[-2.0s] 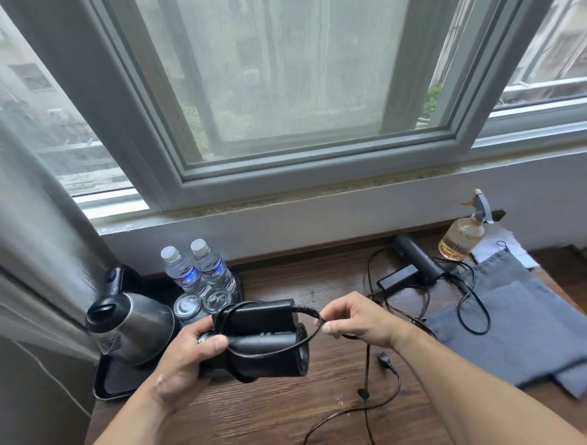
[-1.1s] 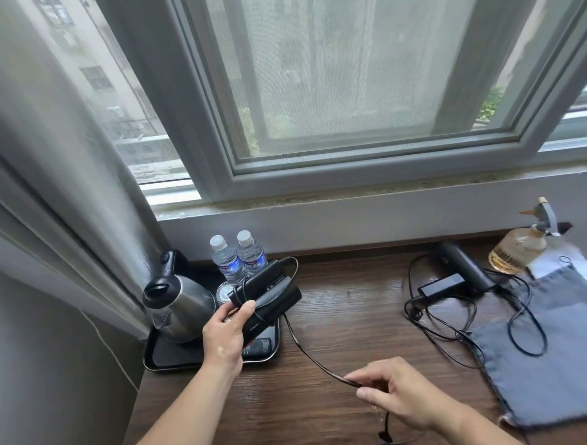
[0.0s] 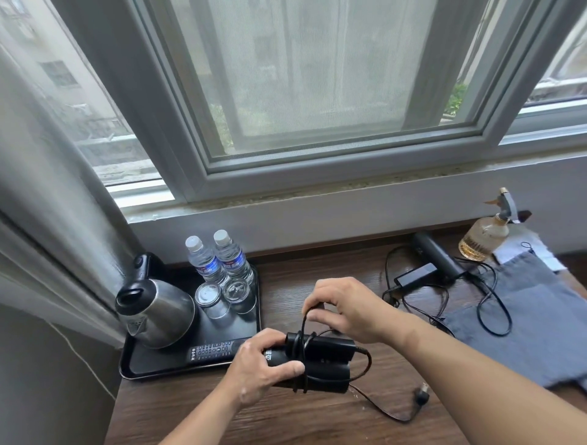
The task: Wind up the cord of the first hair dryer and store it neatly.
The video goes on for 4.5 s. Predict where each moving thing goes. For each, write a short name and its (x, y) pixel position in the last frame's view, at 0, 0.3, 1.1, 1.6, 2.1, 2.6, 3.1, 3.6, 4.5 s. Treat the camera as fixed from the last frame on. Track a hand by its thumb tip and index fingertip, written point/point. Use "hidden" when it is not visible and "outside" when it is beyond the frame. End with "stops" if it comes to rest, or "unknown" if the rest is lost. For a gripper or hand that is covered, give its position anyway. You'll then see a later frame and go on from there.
black folding hair dryer with cord: (309, 363) (314, 366) (308, 363) (288, 353) (265, 334) (257, 317) (262, 312) (280, 331) (306, 355)
left hand: (305, 367)/(298, 349) (313, 370)/(302, 349) (296, 363)/(297, 342) (273, 351)/(273, 332) (245, 341)/(252, 321) (241, 320)/(241, 313) (259, 316)/(249, 313) (278, 336)/(267, 323) (304, 362)/(292, 342)
right hand: (305, 313)/(303, 314) (302, 313)/(301, 313) (327, 308)/(327, 306) (336, 325)/(336, 323) (346, 336)/(346, 333) (338, 362)/(331, 355) (305, 396)/(297, 387) (298, 368)/(298, 362) (297, 331)/(302, 323)

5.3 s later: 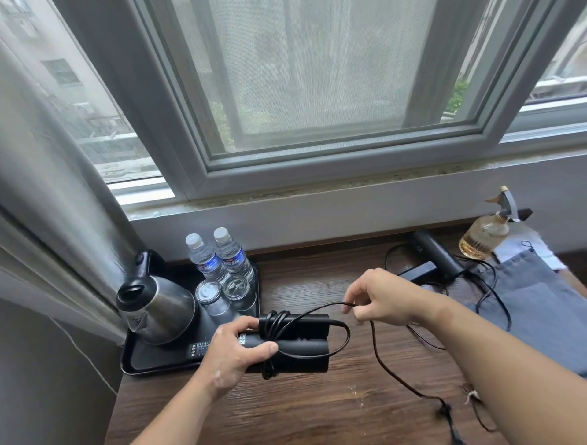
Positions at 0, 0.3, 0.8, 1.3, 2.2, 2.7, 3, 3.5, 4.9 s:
black folding hair dryer with cord: (285, 345) (280, 357) (276, 367) (277, 353) (257, 297) (258, 298) (275, 311) (294, 336) (307, 354)
left hand: (276, 348)/(273, 328) (269, 363)/(269, 341) (262, 364)/(263, 343) (264, 354)/(266, 335) (251, 304)/(242, 303) (256, 304)/(238, 301) (275, 319)/(257, 309) (291, 340)/(283, 323) (293, 358)/(289, 335)
right hand: (357, 315)/(347, 317) (358, 304)/(359, 310) (360, 298)/(365, 296) (362, 297)/(368, 300) (322, 360)/(312, 344) (314, 369)/(309, 365) (298, 351)/(291, 343) (297, 324)/(296, 319) (329, 318)/(333, 312)

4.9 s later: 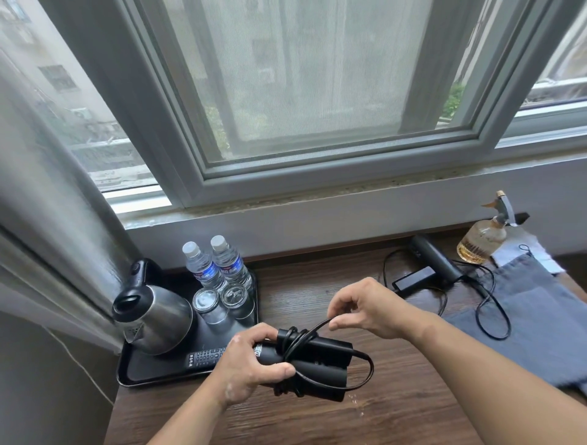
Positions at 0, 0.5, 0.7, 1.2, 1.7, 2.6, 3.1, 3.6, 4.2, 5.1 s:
black folding hair dryer with cord: (305, 365) (294, 356) (293, 352) (283, 348) (285, 353) (284, 351) (284, 348) (288, 348) (286, 345) (284, 342)
left hand: (291, 369)/(287, 346) (282, 363)/(280, 340) (283, 360)/(278, 337) (275, 359)/(267, 339) (280, 369)/(272, 345) (277, 362)/(271, 341) (276, 359)/(270, 341) (285, 363)/(274, 344) (281, 354)/(270, 338) (281, 345)/(268, 331)
right hand: (328, 328)/(331, 321) (345, 314)/(343, 314) (347, 317)/(344, 317) (348, 323)/(344, 320) (345, 312)/(340, 307) (340, 318)/(334, 313) (326, 324)/(325, 319) (324, 340)/(327, 324) (320, 355)/(341, 328) (316, 375)/(315, 354)

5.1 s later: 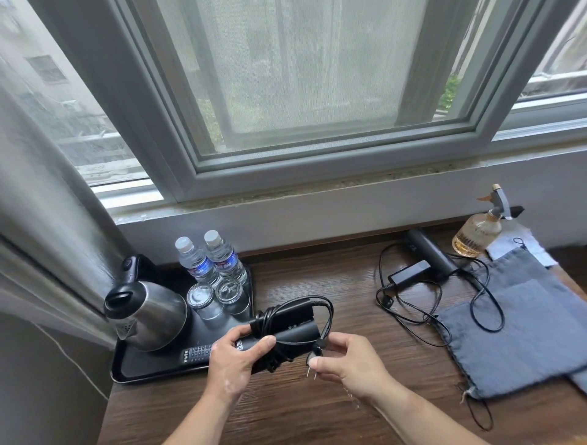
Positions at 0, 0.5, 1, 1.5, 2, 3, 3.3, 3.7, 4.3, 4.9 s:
black folding hair dryer with cord: (280, 337) (285, 341) (295, 339) (305, 329) (303, 317) (299, 323) (302, 325) (298, 316) (299, 322) (295, 318)
left hand: (276, 340)/(263, 326) (282, 345)/(268, 334) (297, 348)/(282, 336) (308, 348)/(290, 329) (305, 331)/(290, 317) (291, 335)/(286, 319) (291, 340)/(287, 320) (288, 330)/(283, 311) (291, 336)/(284, 319) (289, 332)/(275, 315)
right hand: (311, 369)/(311, 348) (311, 390)/(318, 344) (309, 356)/(327, 335) (318, 345)/(334, 329) (313, 337)/(335, 320) (347, 297)/(337, 294) (344, 304)/(335, 307) (336, 311)/(335, 306) (320, 340)/(349, 279) (327, 339)/(326, 317)

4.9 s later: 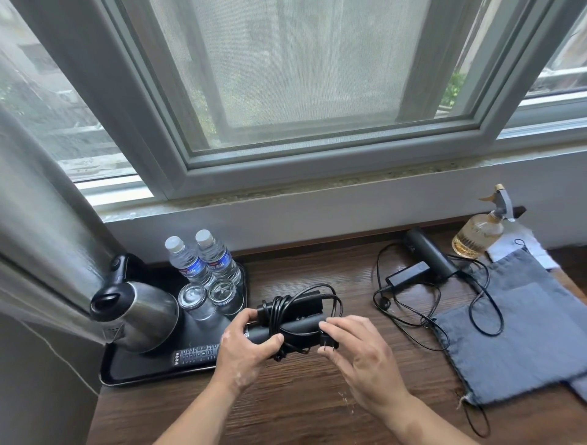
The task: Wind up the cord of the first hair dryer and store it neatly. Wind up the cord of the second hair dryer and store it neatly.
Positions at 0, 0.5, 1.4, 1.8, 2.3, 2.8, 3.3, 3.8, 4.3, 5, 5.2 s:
black folding hair dryer with cord: (288, 325) (287, 320) (294, 312) (297, 293) (295, 275) stops
black folding hair dryer with white logo and cord: (428, 257) (428, 257) (428, 257) (428, 257) (428, 257) (428, 257) (428, 257) (428, 257) (428, 257) (421, 259) (415, 267)
left hand: (281, 338)/(268, 319) (285, 329)/(268, 317) (292, 319)/(278, 311) (292, 303)/(283, 295) (294, 277)/(279, 269) (296, 277)/(274, 261) (294, 283)/(265, 264) (304, 286)/(270, 267) (416, 266)/(398, 240) (420, 281)/(410, 268) (414, 290)/(405, 276)
right hand: (321, 346)/(321, 323) (314, 364)/(311, 345) (318, 344)/(308, 323) (324, 294)/(331, 286) (317, 282)/(316, 283) (319, 273)/(321, 274) (320, 278)/(322, 271) (348, 290)/(352, 278) (476, 296)/(481, 290) (483, 296)/(478, 288) (473, 306)/(466, 298)

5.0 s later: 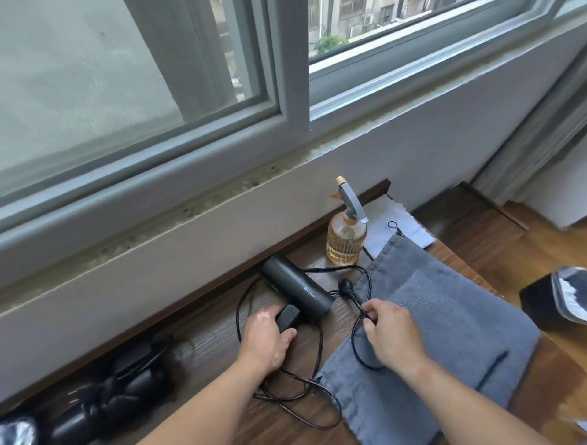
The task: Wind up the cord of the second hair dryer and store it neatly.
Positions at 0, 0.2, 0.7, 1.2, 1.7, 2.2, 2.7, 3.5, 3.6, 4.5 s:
black folding hair dryer with white logo and cord: (294, 290) (284, 309) (175, 434) outside outside outside outside outside outside outside
left hand: (295, 327)/(284, 308) (284, 350)/(274, 328) outside outside outside outside outside outside outside outside
right hand: (368, 317)/(362, 306) (358, 340)/(349, 331) outside outside outside outside outside outside outside outside

